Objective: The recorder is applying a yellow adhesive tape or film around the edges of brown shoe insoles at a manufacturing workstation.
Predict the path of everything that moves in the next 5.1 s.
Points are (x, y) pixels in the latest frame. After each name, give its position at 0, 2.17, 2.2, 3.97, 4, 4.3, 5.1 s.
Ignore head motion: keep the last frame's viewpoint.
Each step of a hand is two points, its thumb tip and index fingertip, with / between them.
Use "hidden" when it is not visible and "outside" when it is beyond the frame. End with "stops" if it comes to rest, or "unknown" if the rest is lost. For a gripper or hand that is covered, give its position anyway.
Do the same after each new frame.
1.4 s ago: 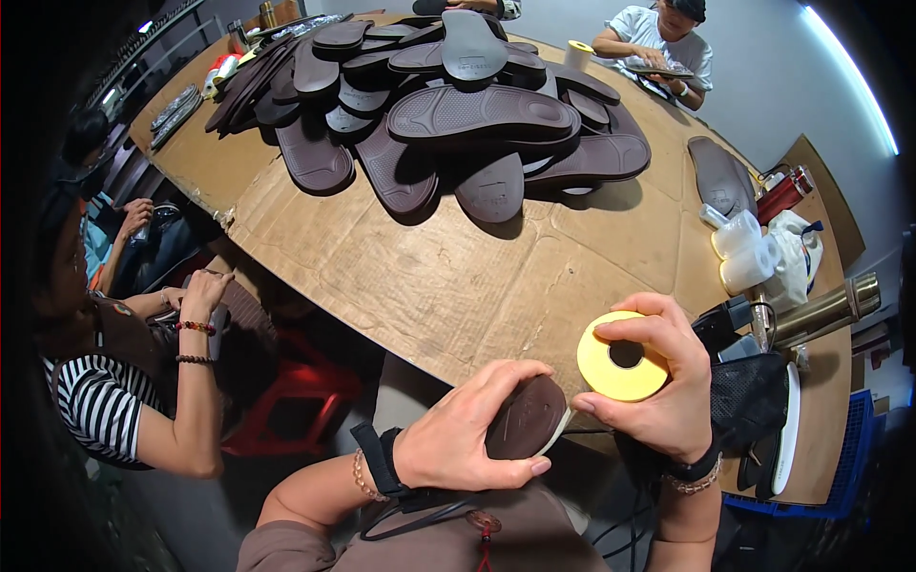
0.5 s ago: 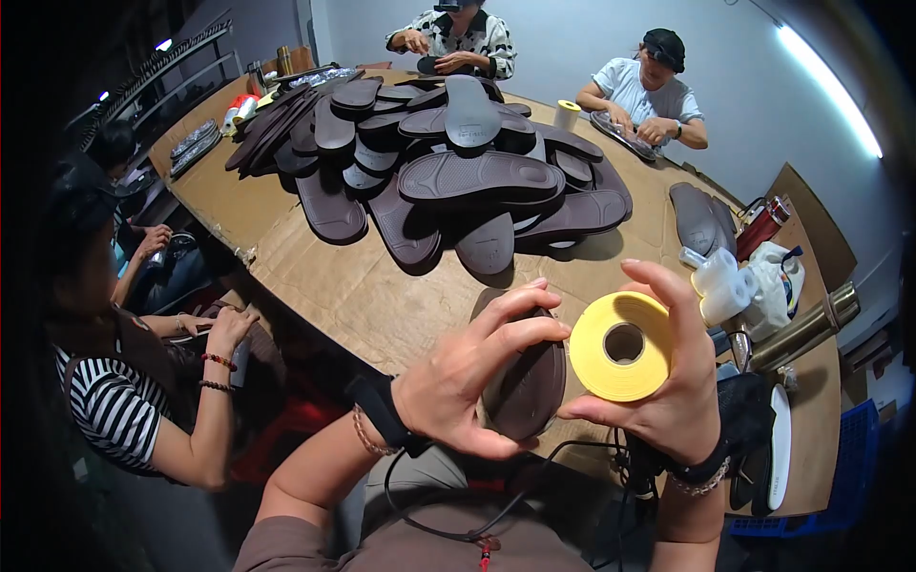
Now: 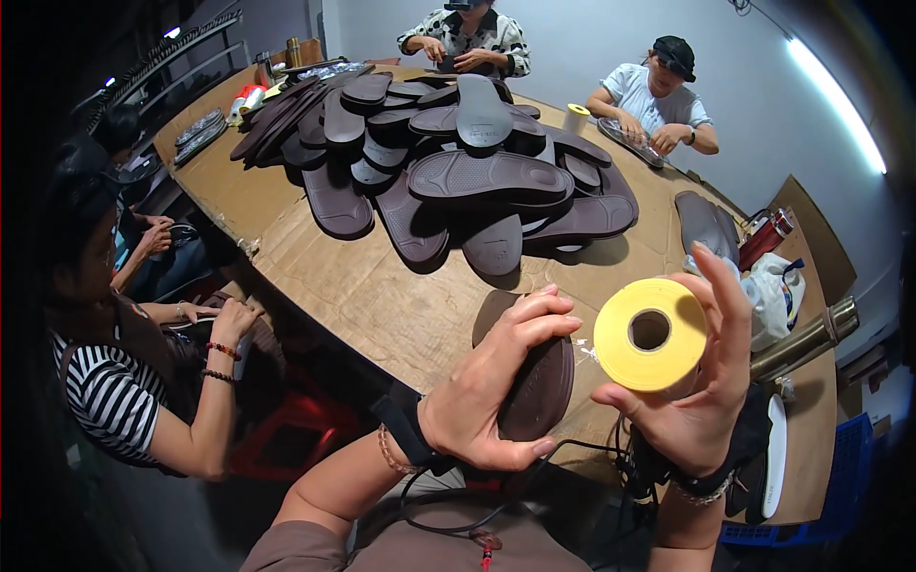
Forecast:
brown shoe insole: (535, 379) (511, 357) (510, 353) (505, 357) (506, 357) (500, 348) (499, 351)
yellow tape roll with clear film: (650, 335) (598, 358) (597, 358) (582, 373) (582, 373) (564, 386) (565, 365)
left hand: (554, 453)/(571, 321) (519, 465)/(545, 355) (519, 465)/(544, 355) (526, 457)/(534, 367) (526, 457)/(534, 368) (518, 440)/(526, 383) (515, 449)/(515, 379)
right hand: (581, 399)/(700, 246) (557, 400)/(623, 303) (556, 397)/(620, 302) (540, 403)/(601, 316) (540, 403)/(601, 315) (538, 428)/(574, 324) (550, 394)/(576, 319)

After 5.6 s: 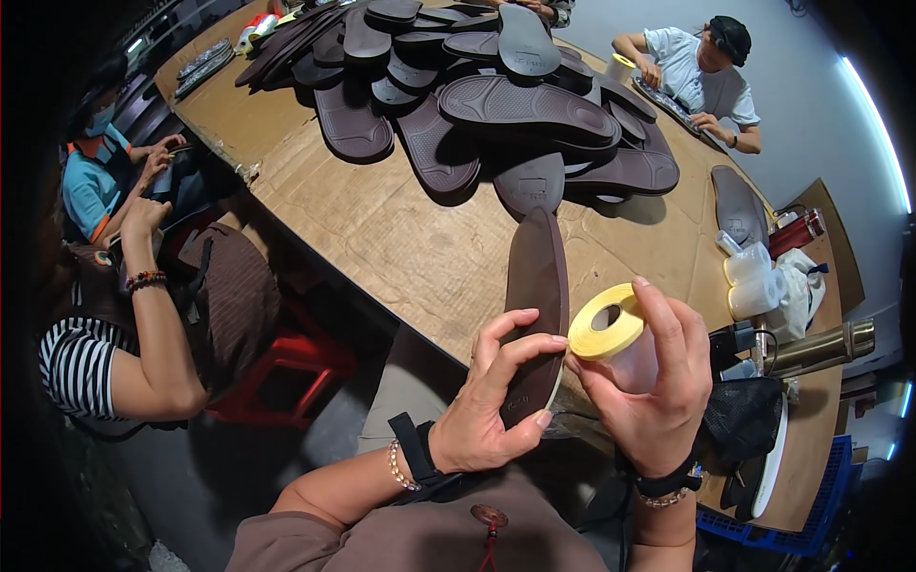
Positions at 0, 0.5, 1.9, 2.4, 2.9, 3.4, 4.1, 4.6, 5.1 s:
yellow tape roll with clear film: (614, 332) (584, 347) (591, 324) (593, 324) (614, 332) (624, 342) (608, 332) (605, 331) (597, 329)
left hand: (544, 419)/(557, 339) (532, 399)/(523, 315) (539, 406)/(529, 323) (529, 406)/(551, 303) (535, 420)/(573, 317) (526, 423)/(563, 313) (533, 421)/(570, 311) (533, 421)/(571, 310) (532, 403)/(558, 314)
right hand: (587, 362)/(638, 281) (561, 380)/(594, 295) (566, 350)/(609, 282) (564, 352)/(613, 274) (588, 364)/(633, 289) (590, 371)/(654, 309) (584, 354)/(633, 296) (581, 355)/(629, 295) (573, 355)/(622, 292)

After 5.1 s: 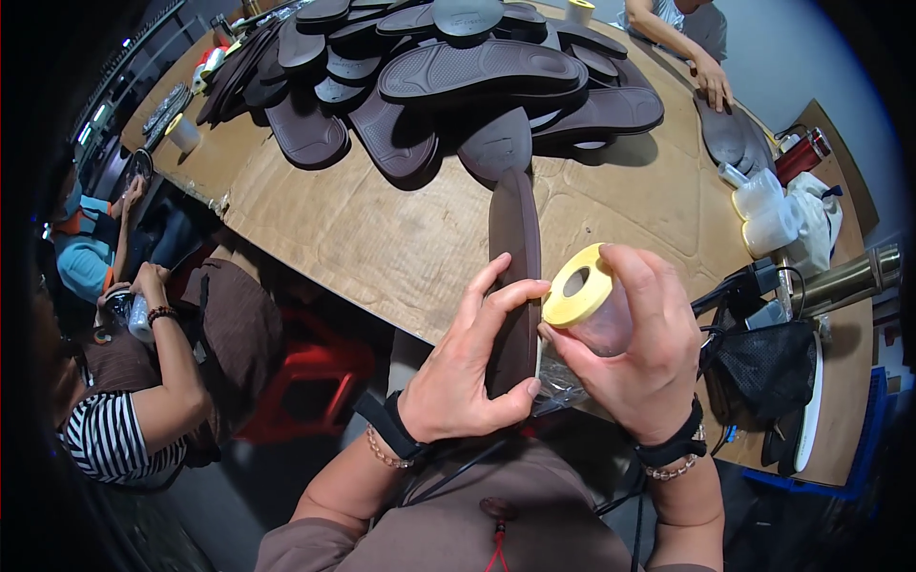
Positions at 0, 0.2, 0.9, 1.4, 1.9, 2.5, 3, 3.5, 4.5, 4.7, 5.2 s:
brown shoe insole: (517, 275) (514, 271) (519, 271) (518, 267) (516, 268) (510, 282) (511, 287) (512, 291) (510, 309) (511, 309) (516, 330)
yellow tape roll with clear film: (587, 296) (582, 294) (609, 275) (586, 255) (583, 258) (565, 254) (576, 249) (578, 234) (556, 235) (558, 236) (581, 286)
left hand: (528, 388)/(540, 286) (529, 375)/(536, 289) (535, 376)/(539, 283) (533, 379)/(535, 279) (534, 380)/(531, 279) (519, 320)/(493, 230) (530, 329)/(508, 235) (533, 334)/(510, 238) (526, 271)/(494, 224) (523, 263)/(497, 211) (526, 344)/(499, 250)
right hand: (566, 328)/(606, 249) (561, 326)/(600, 243) (589, 326)/(617, 223) (566, 289)/(600, 207) (566, 290)/(593, 212) (554, 283)/(564, 191) (549, 287)/(576, 202) (552, 263)/(584, 193) (545, 259)/(556, 179) (557, 269)/(559, 187) (568, 354)/(563, 237)

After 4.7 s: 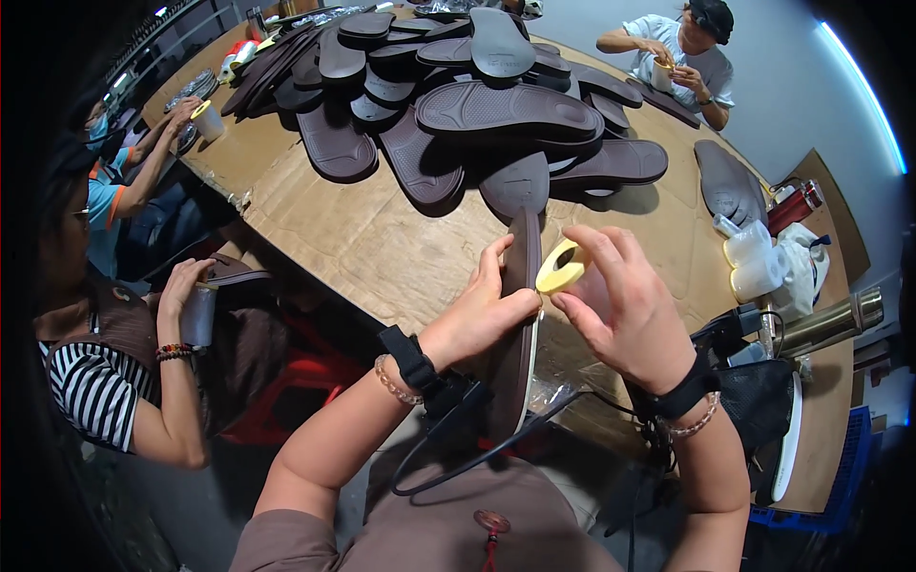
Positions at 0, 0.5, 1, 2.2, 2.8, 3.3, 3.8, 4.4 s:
brown shoe insole: (517, 336) (522, 354) hidden (516, 365) stops
yellow tape roll with clear film: (570, 273) (586, 319) (586, 285) (576, 286) (592, 273) (576, 255) (571, 260) (580, 267)
left hand: (533, 295)/(510, 245) (531, 367)/(513, 281) unknown
right hand: (565, 303)/(575, 231) (570, 377)/(573, 275) (562, 316)/(593, 240) (561, 316)/(578, 245) (573, 317)/(591, 238) (561, 287)/(574, 226) (559, 290)/(571, 219) (559, 298)/(583, 227)

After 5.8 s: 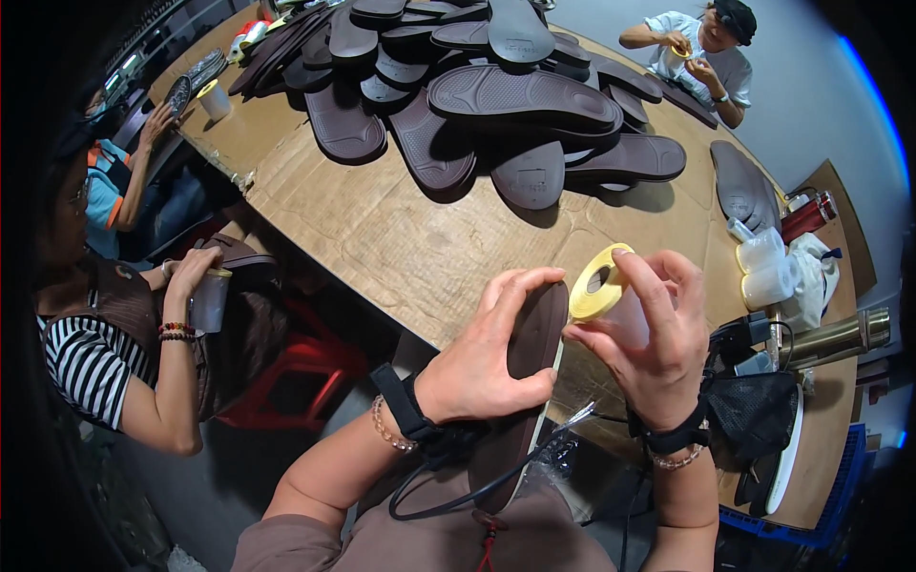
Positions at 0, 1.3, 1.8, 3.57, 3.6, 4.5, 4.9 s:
brown shoe insole: (527, 375) (538, 365) (529, 378) (596, 304) (589, 303) (580, 326) (575, 317)
yellow tape roll with clear film: (608, 293) (627, 319) (632, 344) (747, 290) (738, 291) (766, 253) (809, 312)
left hand: (545, 375)/(557, 272) (560, 376)/(577, 302) (548, 399)/(572, 310) (595, 393)/(661, 208) (587, 387)/(649, 208) (570, 397)/(631, 257) (569, 388)/(629, 237)
right hand: (582, 333)/(621, 254) (603, 376)/(633, 277) (603, 414)/(631, 281) (660, 372)/(782, 207) (651, 363)/(770, 214) (661, 331)/(823, 193) (661, 370)/(893, 272)

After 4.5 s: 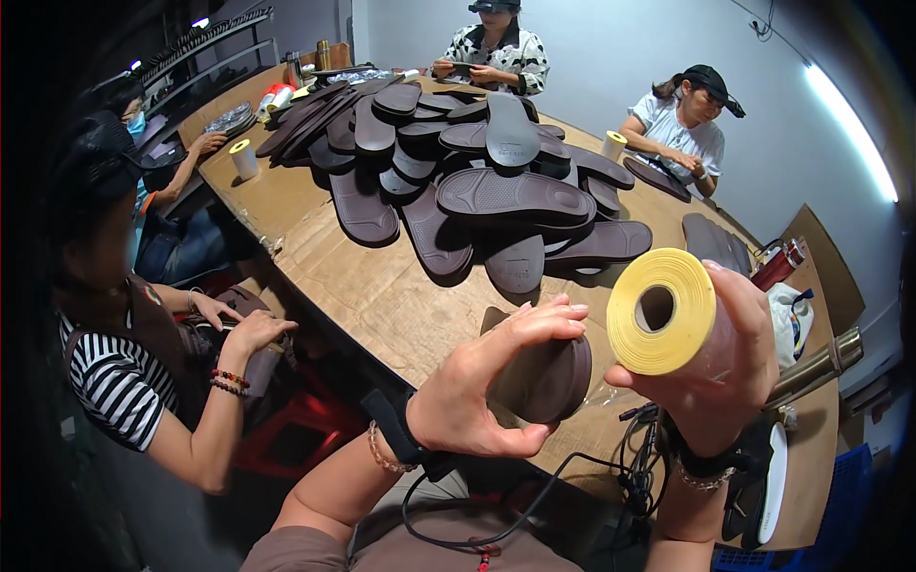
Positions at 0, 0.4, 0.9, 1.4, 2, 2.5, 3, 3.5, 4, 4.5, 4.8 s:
brown shoe insole: (544, 375) (540, 368) (547, 371) (541, 384) (550, 387) (597, 308) (602, 300) (610, 305) (606, 314) (570, 361) (527, 391)
yellow tape roll with clear film: (668, 313) (689, 345) (666, 302) (640, 311) (640, 323) (715, 267) (744, 298) (728, 260) (707, 258) (661, 302) (622, 352)
left hand: (541, 428)/(576, 327) (539, 420)/(575, 313) (543, 420)/(580, 319) (543, 432)/(575, 337) (548, 436)/(576, 332) (585, 358)/(617, 253) (601, 350)/(620, 247) (605, 354)/(631, 254) (597, 366)/(626, 262) (553, 418)/(602, 307) (550, 455)/(564, 341)
right hand: (599, 374)/(712, 262) (595, 396)/(757, 303) (596, 356)/(712, 254) (582, 372)/(667, 267) (584, 375)/(665, 274) (660, 299)/(742, 240) (669, 325)/(788, 271) (670, 285)/(762, 236) (658, 287)/(735, 237) (610, 346)/(682, 268) (566, 402)/(646, 312)

